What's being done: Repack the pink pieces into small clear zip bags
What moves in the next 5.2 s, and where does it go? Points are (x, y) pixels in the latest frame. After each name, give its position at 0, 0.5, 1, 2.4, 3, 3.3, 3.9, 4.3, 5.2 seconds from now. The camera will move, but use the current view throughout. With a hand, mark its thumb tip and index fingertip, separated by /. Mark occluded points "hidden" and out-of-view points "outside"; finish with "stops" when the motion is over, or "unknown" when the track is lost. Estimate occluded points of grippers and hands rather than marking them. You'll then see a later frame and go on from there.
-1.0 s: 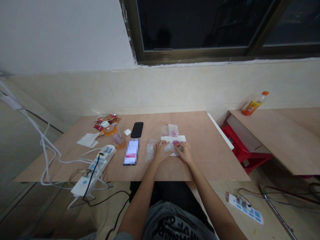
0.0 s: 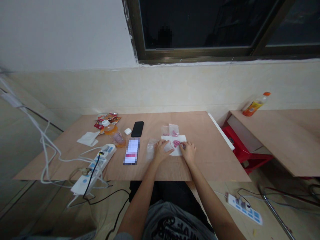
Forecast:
right hand: (181, 145)/(181, 144) (180, 145)/(180, 145) (180, 145)/(180, 145) (179, 142)/(178, 142) (179, 144)/(180, 143) (179, 144)/(180, 144) (179, 143)/(180, 143) (174, 144)/(174, 146) (174, 146)/(174, 147)

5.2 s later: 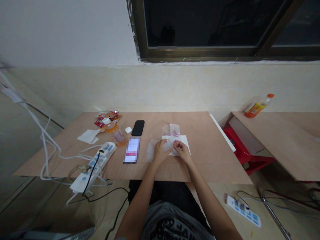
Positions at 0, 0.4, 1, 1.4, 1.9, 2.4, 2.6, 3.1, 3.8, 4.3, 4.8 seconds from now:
small clear zip bag: (168, 145) (168, 144) (172, 142) (172, 145) (172, 145) (173, 145) (173, 145) (174, 145) (178, 129) (174, 129) (174, 129)
left hand: (171, 148)/(168, 141) (169, 142)/(168, 142) (171, 142)/(169, 143) (175, 144)/(174, 145) (174, 145)/(174, 145) (174, 145)/(174, 146) (172, 144)/(174, 144) (172, 143)/(174, 146) (166, 145)/(167, 145) stops
right hand: (174, 146)/(174, 147) (175, 146)/(175, 144) (177, 143)/(178, 140) (176, 145)/(176, 141) (175, 144)/(176, 140) (175, 145)/(176, 141) (177, 144)/(177, 140) (178, 143)/(179, 138) (181, 131)/(181, 134) (176, 126)/(178, 130) (178, 129)/(178, 130)

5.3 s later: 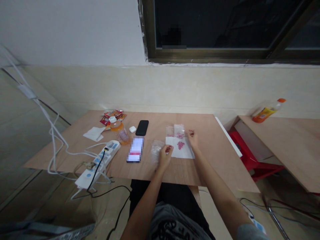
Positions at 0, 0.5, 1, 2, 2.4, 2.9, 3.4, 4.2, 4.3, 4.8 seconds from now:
small clear zip bag: (157, 149) (157, 149) (160, 146) (169, 147) (170, 148) (174, 147) stops
left hand: (172, 147)/(172, 148) (175, 149)/(175, 148) (164, 145)/(156, 139) (174, 154)/(169, 142) (174, 154)/(170, 144) (179, 152)/(174, 142) stops
right hand: (187, 133)/(189, 132) (191, 147)/(190, 147) (191, 147)/(190, 147) (192, 147)/(190, 147) (191, 147)/(190, 147) (186, 149)/(186, 148) (180, 149)/(183, 150) stops

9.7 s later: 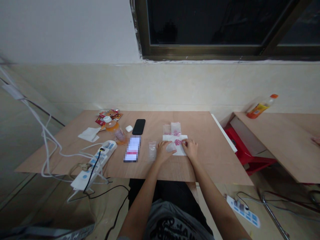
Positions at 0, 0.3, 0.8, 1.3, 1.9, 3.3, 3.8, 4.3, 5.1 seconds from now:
right hand: (182, 142)/(182, 142) (180, 142)/(181, 143) (176, 145)/(175, 146) (182, 142)/(181, 140) (182, 142)/(181, 141) (178, 143)/(177, 144) (180, 142)/(180, 142) stops

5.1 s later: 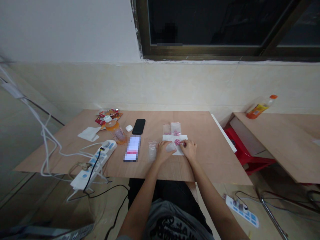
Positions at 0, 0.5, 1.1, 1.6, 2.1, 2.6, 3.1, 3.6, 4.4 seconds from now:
left hand: (175, 150)/(172, 143) (175, 150)/(172, 143) (175, 150)/(172, 143) (175, 151)/(172, 143) (175, 150)/(172, 143) (175, 150)/(172, 143) (175, 151)/(172, 143) (175, 151)/(171, 142) (169, 140)/(169, 139)
right hand: (180, 144)/(181, 144) (180, 143)/(181, 144) (176, 145)/(176, 145) (180, 142)/(179, 142) (181, 143)/(180, 143) (180, 143)/(180, 143) (181, 142)/(181, 143) (175, 145)/(175, 148) (178, 141)/(177, 139)

